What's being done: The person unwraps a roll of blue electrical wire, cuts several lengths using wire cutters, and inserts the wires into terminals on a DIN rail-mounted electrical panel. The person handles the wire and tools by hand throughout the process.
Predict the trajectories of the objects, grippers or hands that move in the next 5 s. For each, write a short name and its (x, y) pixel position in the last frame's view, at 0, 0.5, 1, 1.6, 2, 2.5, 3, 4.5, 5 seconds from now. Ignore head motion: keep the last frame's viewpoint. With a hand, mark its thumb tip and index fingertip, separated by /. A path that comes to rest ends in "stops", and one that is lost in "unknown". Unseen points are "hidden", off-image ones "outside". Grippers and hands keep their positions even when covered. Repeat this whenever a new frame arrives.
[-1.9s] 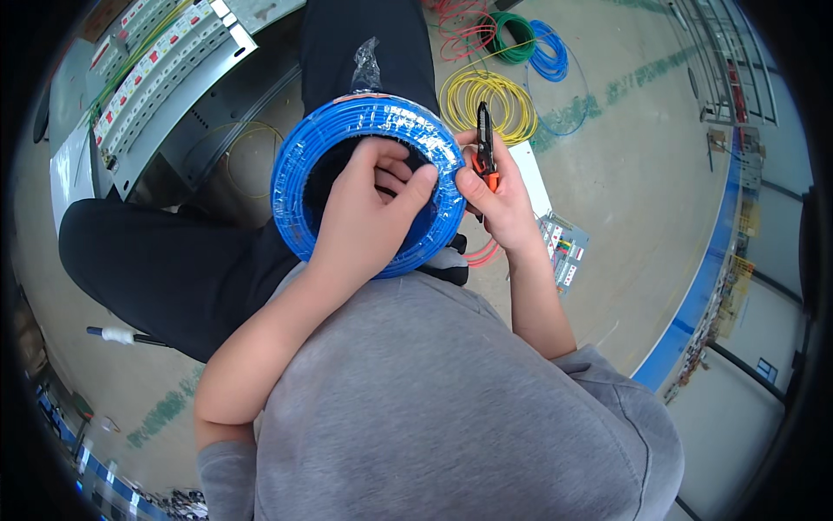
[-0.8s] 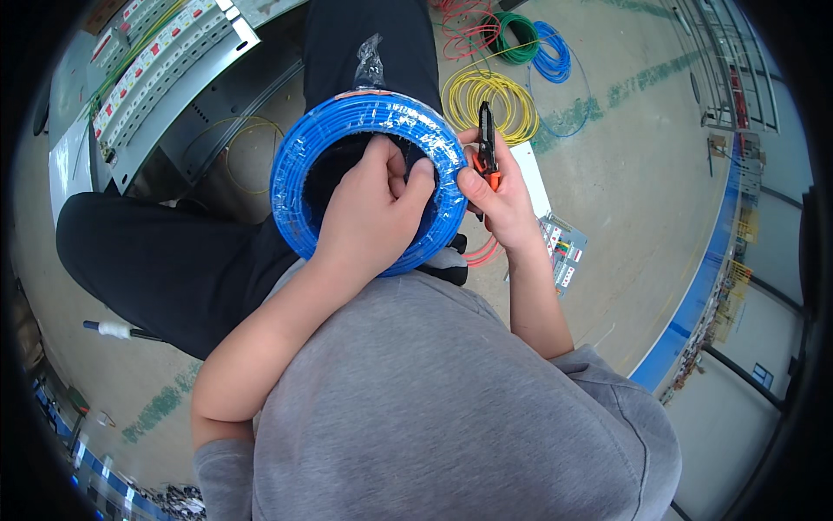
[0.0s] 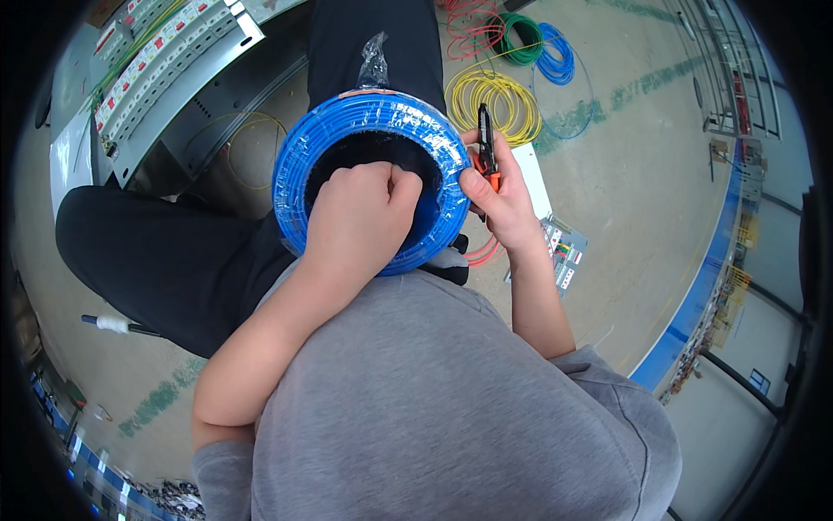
wire stripper with orange and blue handles: (488, 156) (492, 155) (487, 155) (489, 156) (491, 155) (486, 155) (488, 134) hidden (544, 235)
left hand: (403, 168)/(396, 191) (409, 151)/(390, 149) (398, 174)/(381, 191) (377, 177)/(360, 154) (379, 140)/(366, 148) (378, 179)/(364, 200) (343, 183)/(296, 139) (445, 209)/(448, 194) (444, 196)/(444, 183)
right hand: (460, 172)/(462, 141) (460, 170)/(462, 140) (457, 171)/(461, 142) (456, 172)/(459, 143) (453, 171)/(460, 141) (449, 171)/(456, 140) (477, 154)/(466, 136) (472, 181)/(459, 166) (544, 241)/(502, 222)

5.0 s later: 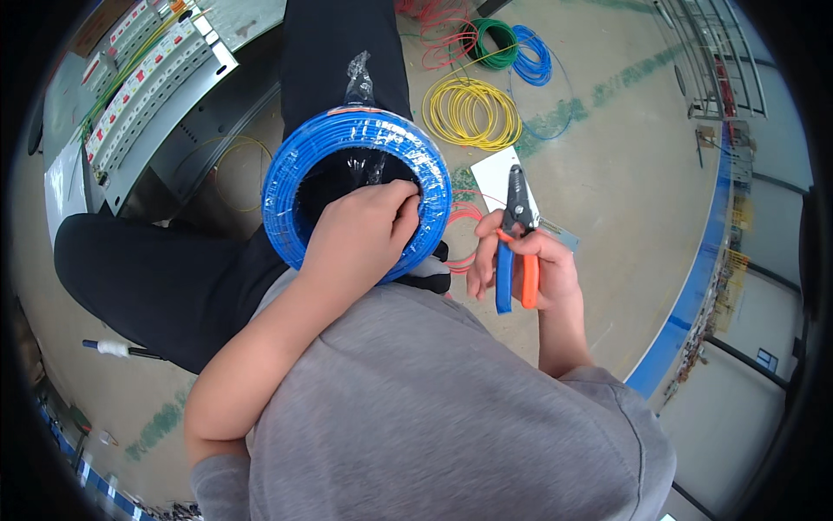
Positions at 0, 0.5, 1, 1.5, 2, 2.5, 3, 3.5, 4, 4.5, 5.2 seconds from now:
wire stripper with orange and blue handles: (517, 237) (470, 281) (491, 242) (473, 268) (452, 263) (459, 269) (444, 275) (417, 290) (404, 290) (438, 287) (482, 255)
left hand: (414, 207)/(413, 194) (405, 232)/(407, 207) (426, 226)/(418, 222) (422, 219)/(417, 223) (417, 277)/(441, 258) (406, 258)/(411, 237) (428, 256)/(424, 263) (404, 258)/(393, 266) (397, 254)/(387, 262) (414, 258)/(404, 259) (426, 255)/(414, 204)
right hand: (517, 243)/(474, 227) (475, 311)/(434, 283) (488, 231)/(454, 220) (483, 306)/(437, 268) (449, 276)/(433, 224) (452, 283)/(416, 268) (452, 313)/(405, 289) (407, 316)/(377, 288) (387, 311)/(364, 298) (418, 273)/(417, 296) (488, 279)/(501, 265)

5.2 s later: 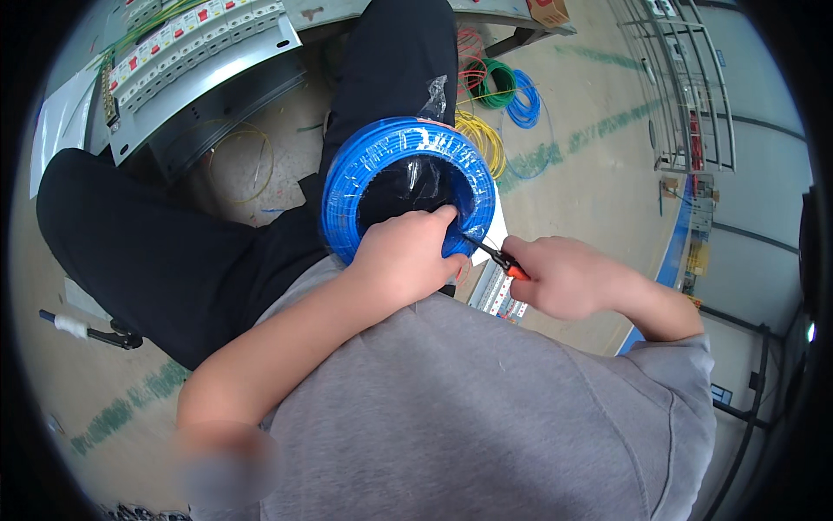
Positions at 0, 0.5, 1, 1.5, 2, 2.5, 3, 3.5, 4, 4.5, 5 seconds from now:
plastic-wrapped roll of blue wire: (409, 198) (403, 198) (398, 197) (394, 197) (397, 196) (395, 193) (390, 194) (403, 194) (395, 194) (388, 195) (388, 194)
wire stripper with orange and blue handles: (509, 264) (524, 265) (525, 264) (492, 211) (546, 240) (547, 208) (475, 200) (480, 202) (477, 200) (473, 184) (472, 185)
left hand: (458, 262)/(446, 216) (460, 263)/(445, 230) (464, 236)/(443, 232) (447, 229)/(432, 230) (448, 234)/(428, 241) (444, 225)/(434, 231) (439, 226)/(423, 232) (412, 216)/(393, 218) (445, 222)/(430, 225) (449, 212)/(430, 243) (438, 230)/(413, 255)
right hand: (516, 284)/(522, 273) (541, 287)/(523, 288) (533, 283)/(506, 268) (490, 217)/(482, 200) (541, 252)/(529, 246) (519, 204)/(520, 188) (446, 224)/(447, 181) (452, 222)/(448, 189) (451, 222)/(447, 184) (448, 206)/(442, 174) (450, 214)/(445, 176)

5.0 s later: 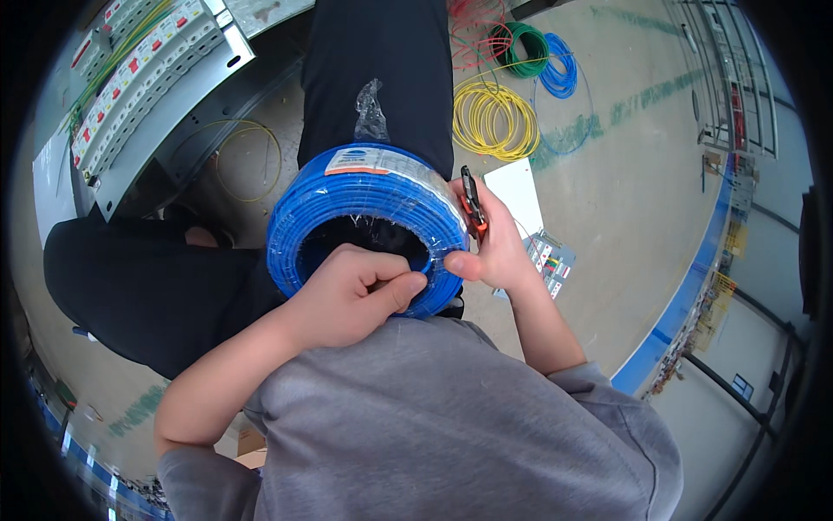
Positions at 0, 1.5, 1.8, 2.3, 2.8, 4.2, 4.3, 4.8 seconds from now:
plastic-wrapped roll of blue wire: (367, 234) (369, 237) (363, 243) (363, 233) (358, 235) (400, 311) stops
wire stripper with orange and blue handles: (475, 212) (475, 202) (526, 228) (475, 249) (473, 240) (509, 330) (507, 329) (504, 336)
left hand: (422, 281)/(395, 308) (421, 272)/(415, 253) (423, 258)/(413, 252) (420, 302)/(387, 217) (385, 326)/(385, 286) (288, 281)/(317, 272) (288, 279)/(311, 256) (318, 307)/(312, 254)
right hand: (439, 261)/(446, 193) (452, 235)/(442, 182) (516, 225)/(492, 198) (442, 263)/(446, 256) (438, 260)/(441, 215) (497, 253)/(486, 311) (498, 254)/(488, 311) (495, 261)/(481, 314)

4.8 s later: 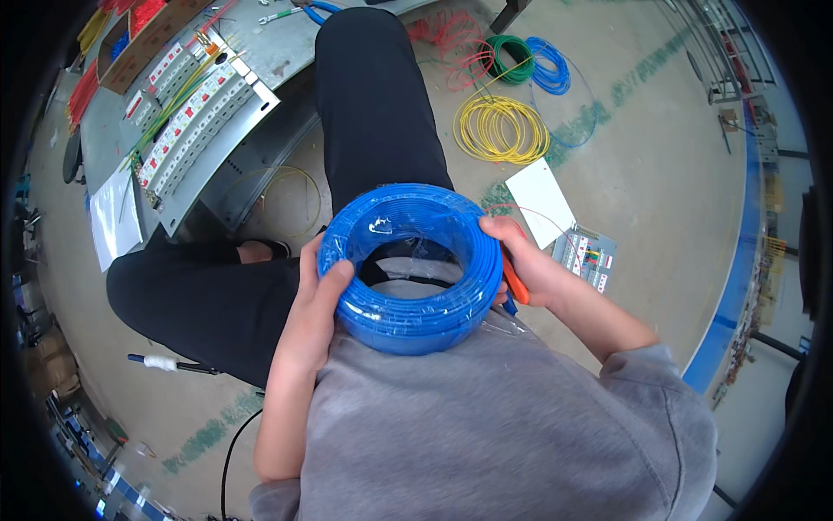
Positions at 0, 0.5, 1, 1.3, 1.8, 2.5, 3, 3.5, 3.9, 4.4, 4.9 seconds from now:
plastic-wrapped roll of blue wire: (410, 267) (401, 244) (412, 235) (441, 217) (428, 199) (437, 260) (427, 267) (420, 269) stops
wire stripper with orange and blue handles: (513, 280) (519, 244) (508, 232) (510, 230) (512, 228) (553, 279) (537, 283) (531, 277) (531, 280) (524, 270) (500, 213)
left hand: (338, 256)/(338, 233) (366, 250)/(299, 172) (368, 275)/(333, 187) (395, 290)/(372, 181) (379, 268)/(360, 174) (398, 319)/(349, 239) (349, 272)/(336, 262) (342, 267)/(353, 244) (319, 255)/(320, 269) (351, 252)/(352, 216) (352, 239)/(347, 234)
right hand: (485, 210)/(488, 264) (482, 288)/(489, 191) (475, 284)/(478, 199) (481, 232)/(487, 206) (483, 184)/(473, 177) (486, 217)/(475, 234) (475, 225)/(463, 224) (472, 222)/(474, 258) (474, 237)/(478, 263) (467, 237)/(473, 250) (477, 224)/(499, 226)

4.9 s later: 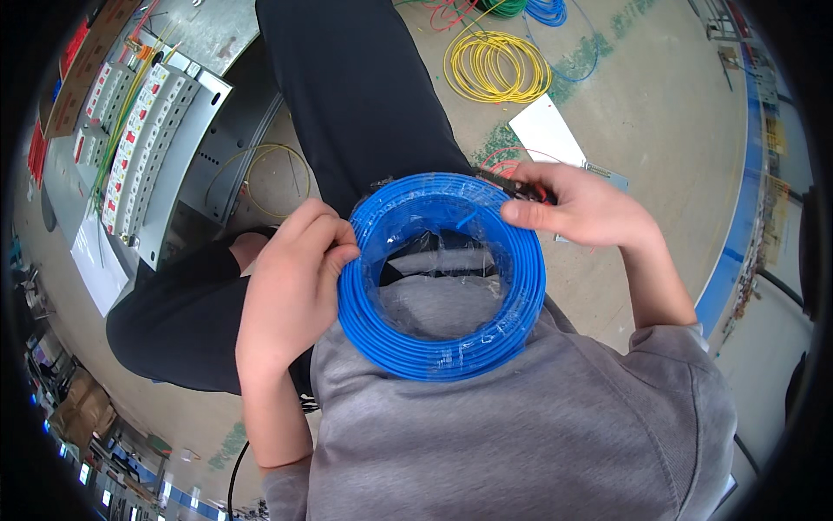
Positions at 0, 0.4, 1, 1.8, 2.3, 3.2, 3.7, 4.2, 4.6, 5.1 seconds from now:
plastic-wrapped roll of blue wire: (441, 276) (444, 277) (438, 275) (435, 253) (417, 267) (310, 233) (291, 165) (301, 173) (292, 181) (286, 184)
wire stripper with orange and blue handles: (527, 190) (420, 244) (484, 146) (219, 13) (214, 30) stops
left hand: (351, 249)/(344, 246) (345, 206)/(341, 218) (385, 237)/(385, 190) (375, 213)/(385, 193) (342, 227)/(366, 206) (258, 262)/(259, 221) (272, 185)/(272, 185) (287, 188)/(263, 187) (292, 199)/(271, 215) (293, 188)/(302, 208)
right hand: (504, 212)/(524, 202) (433, 242)/(424, 216) (445, 155)/(444, 126) (230, 18)/(239, 8) (460, 178)/(482, 174) (313, 184)/(319, 141) (299, 140)/(300, 133) (331, 148)/(331, 140) (319, 166)/(330, 166) (286, 158)/(279, 145)

